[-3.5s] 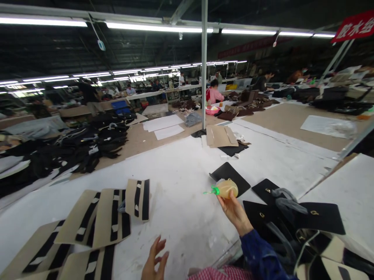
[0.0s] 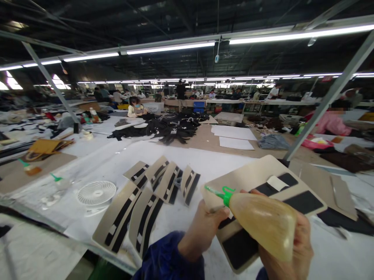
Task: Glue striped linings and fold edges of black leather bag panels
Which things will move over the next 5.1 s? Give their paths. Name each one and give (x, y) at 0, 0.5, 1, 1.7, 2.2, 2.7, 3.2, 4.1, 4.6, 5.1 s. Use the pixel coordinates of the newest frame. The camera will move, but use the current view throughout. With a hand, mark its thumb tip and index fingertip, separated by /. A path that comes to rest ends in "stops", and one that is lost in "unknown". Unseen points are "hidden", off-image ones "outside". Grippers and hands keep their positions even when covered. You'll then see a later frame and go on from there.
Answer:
glue bottle with green nozzle: hidden hidden (273, 208) (277, 197) (265, 213) (280, 209) (284, 206) (292, 210) (307, 212) (310, 214)
black bag panel with beige striped lining: (260, 206) (261, 204) (257, 204) (234, 210) (232, 212) (230, 209) (238, 211) (241, 215) hidden hidden
left hand: (241, 207)/(242, 193) (233, 204)/(234, 192) (231, 207)/(235, 194) (225, 207)/(225, 197) (224, 206)/(223, 196) (212, 203)/(209, 199) (214, 208)/(211, 206) (214, 212)/(209, 217) unknown

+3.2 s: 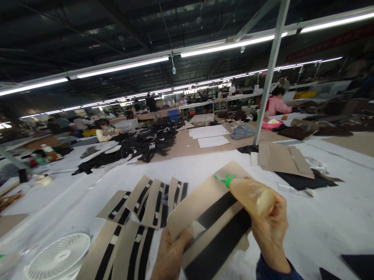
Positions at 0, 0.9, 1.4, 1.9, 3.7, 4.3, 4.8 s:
glue bottle with green nozzle: (251, 196) (257, 198) (268, 196) (270, 196) (261, 207) outside outside
black bag panel with beige striped lining: (213, 220) (213, 225) hidden hidden (218, 219) (203, 198) (196, 188)
left hand: (193, 224)/(192, 221) (193, 229)/(192, 235) unknown
right hand: (240, 199)/(259, 192) (249, 197)/(270, 190) (256, 197)/(278, 192) (257, 199)/(281, 194) (263, 208)/(257, 198) outside outside

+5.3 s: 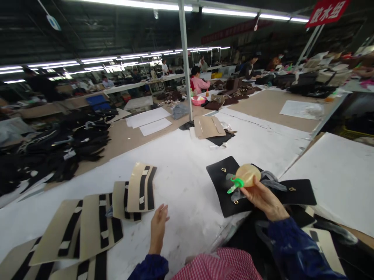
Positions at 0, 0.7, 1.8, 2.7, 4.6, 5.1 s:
glue bottle with green nozzle: (247, 176) (202, 161) (203, 177) (194, 188) (182, 200) (187, 182)
black bag panel with beige striped lining: (229, 186) (169, 197) (177, 207) (173, 207) (113, 236) (147, 207)
left hand: (167, 208)/(164, 205) (160, 205)/(171, 198) (164, 228)/(168, 231) (166, 203)/(170, 201) (148, 205)/(152, 187) (149, 203)/(150, 188)
right hand: (247, 177)/(242, 171) (209, 160)/(190, 156) (206, 177)/(197, 172) (196, 186)/(191, 186) (178, 202)/(190, 181) (179, 192)/(195, 175)

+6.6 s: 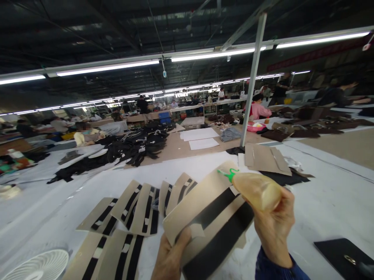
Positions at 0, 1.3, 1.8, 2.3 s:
glue bottle with green nozzle: (256, 191) (260, 193) (269, 193) (246, 213)
right hand: (245, 193)/(266, 187) (251, 194)/(269, 190) (257, 195)/(280, 189) (240, 213)/(256, 201)

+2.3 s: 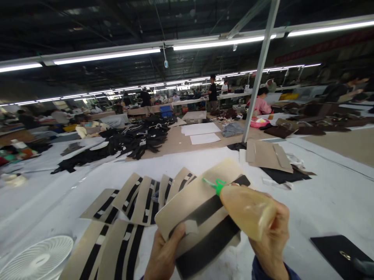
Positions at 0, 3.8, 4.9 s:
glue bottle with green nozzle: (247, 210) (290, 224) (258, 213)
black bag panel with beige striped lining: (202, 218) (121, 233) (121, 233)
black bag panel with beige striped lining: (345, 258) (222, 224) (216, 218)
left hand: (185, 221)/(186, 220) (203, 222)/(205, 219) (196, 225)/(196, 206)
right hand: (241, 210)/(259, 199) (316, 246)/(271, 205) (244, 220)/(258, 196)

